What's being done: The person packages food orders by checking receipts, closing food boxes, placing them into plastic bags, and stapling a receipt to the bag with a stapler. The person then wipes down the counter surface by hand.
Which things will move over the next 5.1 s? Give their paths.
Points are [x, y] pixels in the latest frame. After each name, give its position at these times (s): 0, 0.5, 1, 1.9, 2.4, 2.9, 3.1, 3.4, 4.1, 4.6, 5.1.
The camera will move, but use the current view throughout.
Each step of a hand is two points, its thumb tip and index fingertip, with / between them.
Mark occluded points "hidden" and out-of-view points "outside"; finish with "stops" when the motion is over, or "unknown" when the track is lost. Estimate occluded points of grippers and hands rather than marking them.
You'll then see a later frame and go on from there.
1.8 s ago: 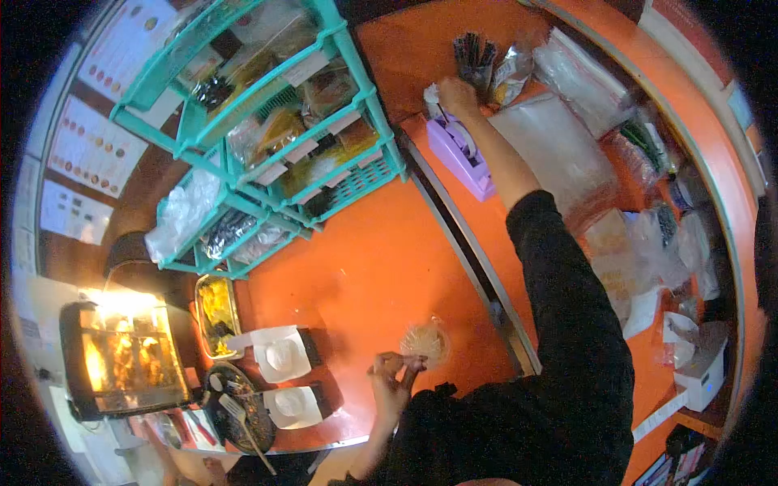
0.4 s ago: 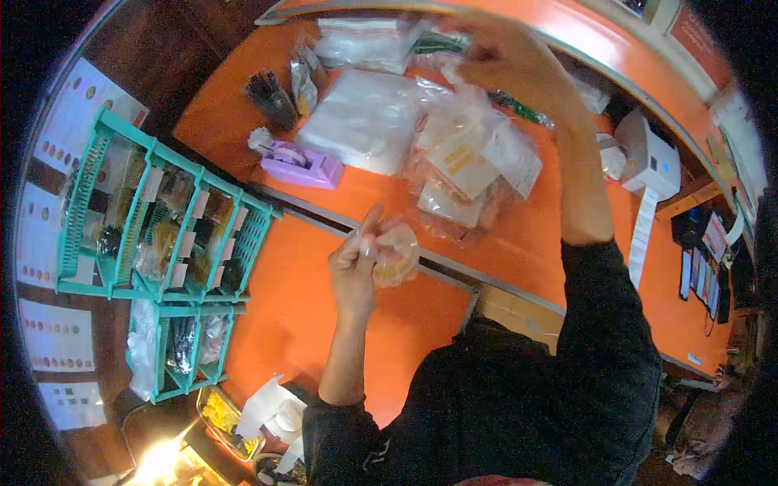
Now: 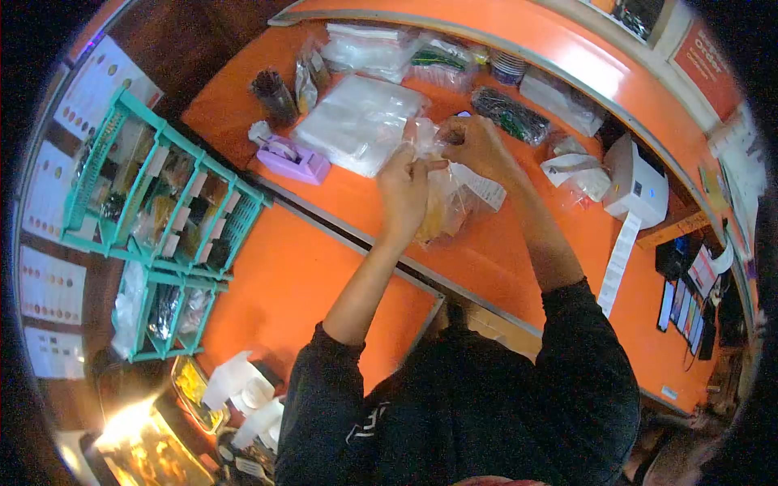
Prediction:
drink cup in clear plastic bag: [433, 207] [441, 187] [423, 173] [437, 146] [433, 154] [419, 167] [419, 167] [424, 167] [417, 168] [445, 135] [439, 139]
left hand: [420, 161]/[417, 132] [427, 149]/[429, 143] [410, 141]/[413, 133] [411, 132]/[413, 117] [407, 129]/[406, 109] [409, 140]/[414, 120] [413, 150]/[419, 126] [419, 157]/[425, 126] [398, 153]/[397, 153] [431, 125]/[434, 120] [418, 124]/[390, 119]
right hand: [444, 147]/[445, 139] [443, 136]/[442, 127] [441, 102]/[438, 100] [502, 126]/[512, 118] [484, 145]/[489, 140] [437, 124]/[428, 109] [451, 117]/[447, 102] [456, 141]/[461, 135] [423, 149]/[441, 138] [457, 112]/[480, 101] [441, 126]/[475, 113]

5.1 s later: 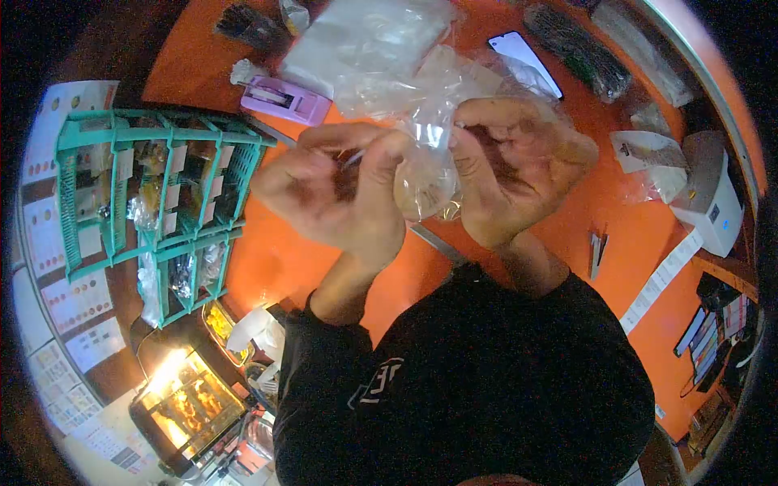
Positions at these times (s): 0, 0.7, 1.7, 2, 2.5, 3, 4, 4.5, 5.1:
drink cup in clear plastic bag: [425, 182] [452, 175] [458, 183] [462, 188] [464, 191] [460, 192] [455, 195] [479, 182] [464, 163]
left hand: [389, 132]/[314, 152] [438, 107]/[448, 82] [434, 120]/[464, 95] [437, 125]/[471, 101] [435, 130]/[480, 102] [422, 132]/[444, 110] [389, 104]/[378, 89] [408, 115]/[400, 100] [447, 129]/[427, 106]
right hand: [444, 130]/[520, 125] [481, 119]/[527, 122] [476, 125]/[586, 112] [477, 128]/[583, 115] [474, 137]/[548, 111] [490, 155]/[511, 142] [458, 67]/[462, 57] [460, 75]/[492, 75] [460, 21]/[469, 12]

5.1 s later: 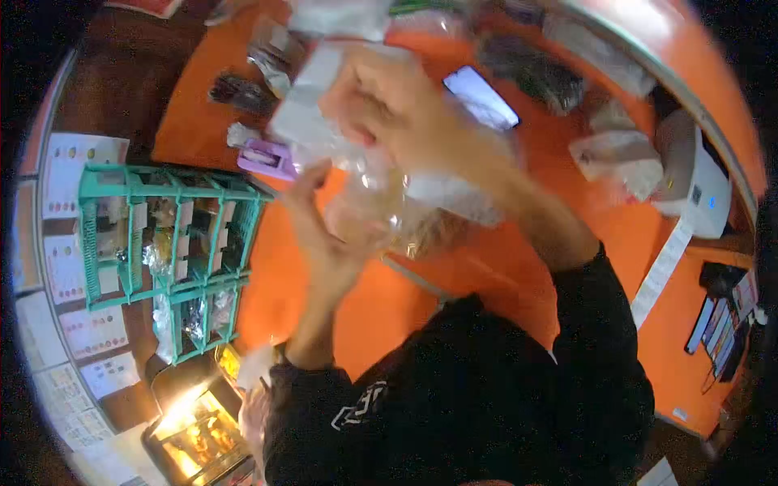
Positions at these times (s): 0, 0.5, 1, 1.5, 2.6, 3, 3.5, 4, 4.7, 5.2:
drink cup in clear plastic bag: [362, 209] [328, 242] [353, 210] [439, 227] hidden hidden hidden hidden hidden hidden
large clear bag of boxed food: [444, 194] [402, 197] [424, 194] [513, 225] [493, 213] stops
open box of rice and chicken: hidden hidden hidden hidden [305, 411] [307, 396] stops
white printed order receipt: hidden hidden hidden hidden hidden hidden outside [208, 472] [220, 425] [223, 412]
left hand: [356, 183]/[340, 168] [298, 229]/[303, 229] [329, 194]/[335, 193] [427, 207]/[433, 204] [321, 409]/[322, 409] [316, 409]/[309, 413] outside [215, 474]/[201, 476] [231, 433]/[213, 430] [231, 419]/[218, 418]
right hand: [326, 106]/[333, 95] [415, 167]/[385, 121] [447, 192]/[436, 172] [555, 216]/[545, 183] [324, 377]/[329, 368] [316, 379]/[314, 371] [317, 362]/[323, 353] [248, 393]/[243, 387] [154, 279]/[152, 272] [168, 281]/[170, 274]

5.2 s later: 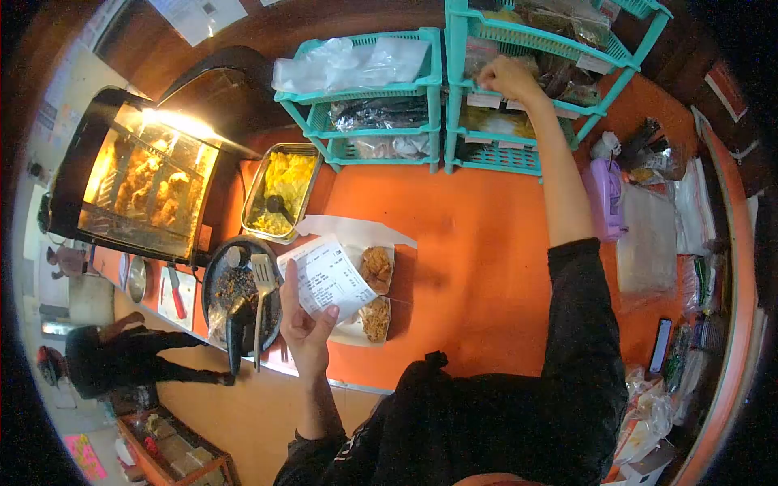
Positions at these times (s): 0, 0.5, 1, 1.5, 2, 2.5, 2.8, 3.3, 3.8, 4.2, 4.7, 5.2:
white printed order receipt: [327, 278] [311, 290] [265, 331] [242, 334] [218, 300] [234, 281] [256, 255] [318, 207] [341, 192] [297, 220] [204, 294] [184, 326]
small clear sauce packets: hidden [512, 80] [497, 218] [352, 251] hidden hidden hidden hidden hidden hidden hidden hidden
small packet of green vegetables: hidden hidden hidden hidden hidden hidden hidden hidden hidden hidden [351, 256] [309, 257]
small packet of green vegetables: hidden hidden hidden hidden hidden hidden hidden hidden hidden hidden [360, 250] [299, 323]
left hand: [336, 308]/[294, 265] [317, 318]/[277, 280] [265, 352]/[230, 326] [247, 354]/[213, 329] [226, 328]/[198, 282] [242, 313]/[213, 261] [258, 287]/[234, 234] [318, 245]/[290, 186] [337, 226]/[313, 175] [299, 247]/[267, 201] [206, 315]/[172, 289] [185, 342]/[163, 325]
right hand: [477, 82]/[484, 85] [515, 52]/[514, 53] [486, 209]/[494, 205] [360, 250]/[357, 238] [313, 310]/[312, 295] [318, 304]/[316, 290] [419, 229]/[423, 223] [483, 153]/[503, 144] [486, 134]/[500, 130] [517, 147]/[518, 146] [361, 257]/[350, 246] [305, 312]/[297, 301]

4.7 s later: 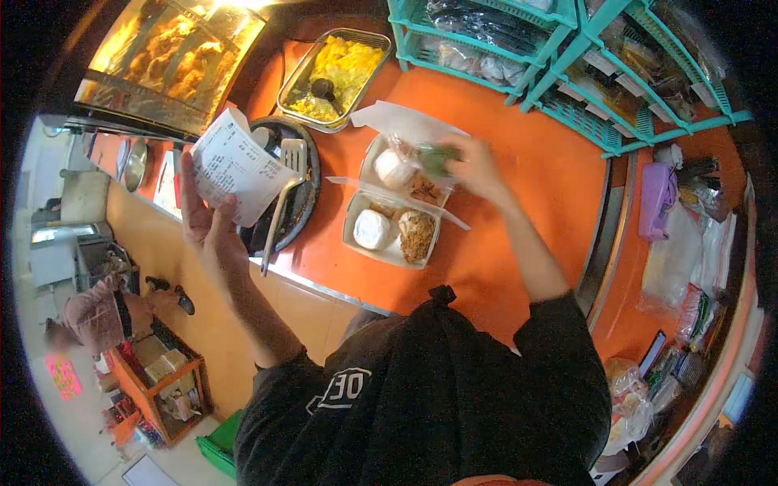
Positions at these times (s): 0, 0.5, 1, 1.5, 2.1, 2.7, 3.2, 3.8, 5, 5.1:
drink cup in clear plastic bag: hidden hidden [624, 376] [624, 376] [623, 384] [705, 440] [694, 434] [704, 430] hidden hidden
large clear bag of boxed food: [628, 407] [628, 407] [628, 407] [614, 416] [603, 426] outside [668, 478] [682, 461] hidden hidden
white printed order receipt: [238, 168] [190, 214] [230, 164] [552, 315] [644, 376] hidden [697, 422] [635, 373] [228, 218] [225, 212]
small packet of green vegetables: [435, 159] [400, 146] stops
small packet of green vegetables: [445, 156] [362, 223] hidden hidden hidden hidden hidden hidden [374, 203] [374, 203]
left hand: [236, 198]/[190, 158] [188, 237]/[162, 213] [206, 182]/[199, 155] [578, 291]/[579, 286] [640, 392]/[642, 388] unknown
right hand: [444, 164]/[432, 148] [353, 213]/[345, 198] [406, 225]/[416, 204] [616, 454]/[622, 467] [615, 452]/[622, 451] unknown

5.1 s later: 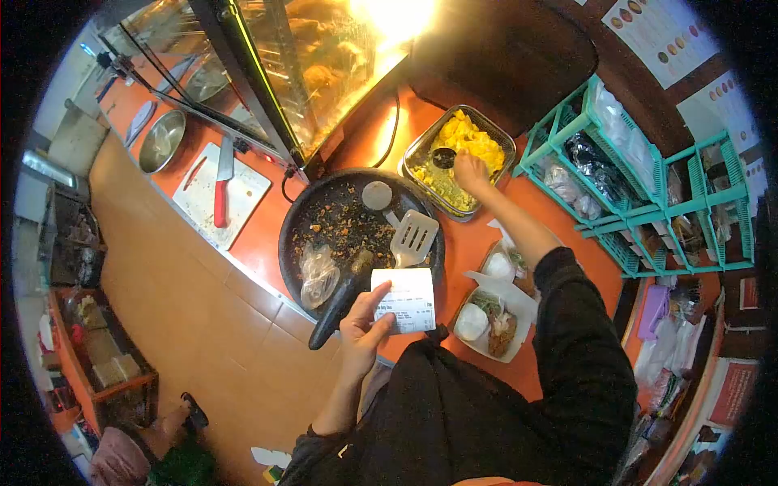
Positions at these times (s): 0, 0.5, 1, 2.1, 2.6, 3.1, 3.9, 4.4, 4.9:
white printed order receipt: [404, 300] [391, 292] [390, 296] [422, 295] [444, 284] [472, 322] [474, 355] [481, 344] [458, 336]
small black scoop: [444, 158] [463, 141] [456, 154] [464, 167] [454, 193] [475, 174] [544, 277] [462, 145] [443, 166]
portion of scrambled egg: hidden hidden hidden hidden hidden [461, 178] [511, 293] stops
left hand: [392, 316]/[386, 285] [377, 305]/[375, 277] [375, 308]/[373, 280] [409, 306]/[407, 282] [430, 296]/[430, 274] [470, 306]/[479, 276] [485, 329]/[502, 302] [473, 341]/[488, 316] [456, 324]/[467, 304]
right hand: [458, 164]/[461, 165] [473, 154]/[475, 153] [451, 167]/[457, 172] [472, 175]/[478, 176] [468, 202]/[467, 197] [487, 179]/[492, 181] [551, 297]/[553, 292] [466, 156]/[466, 154] [458, 183]/[454, 179]

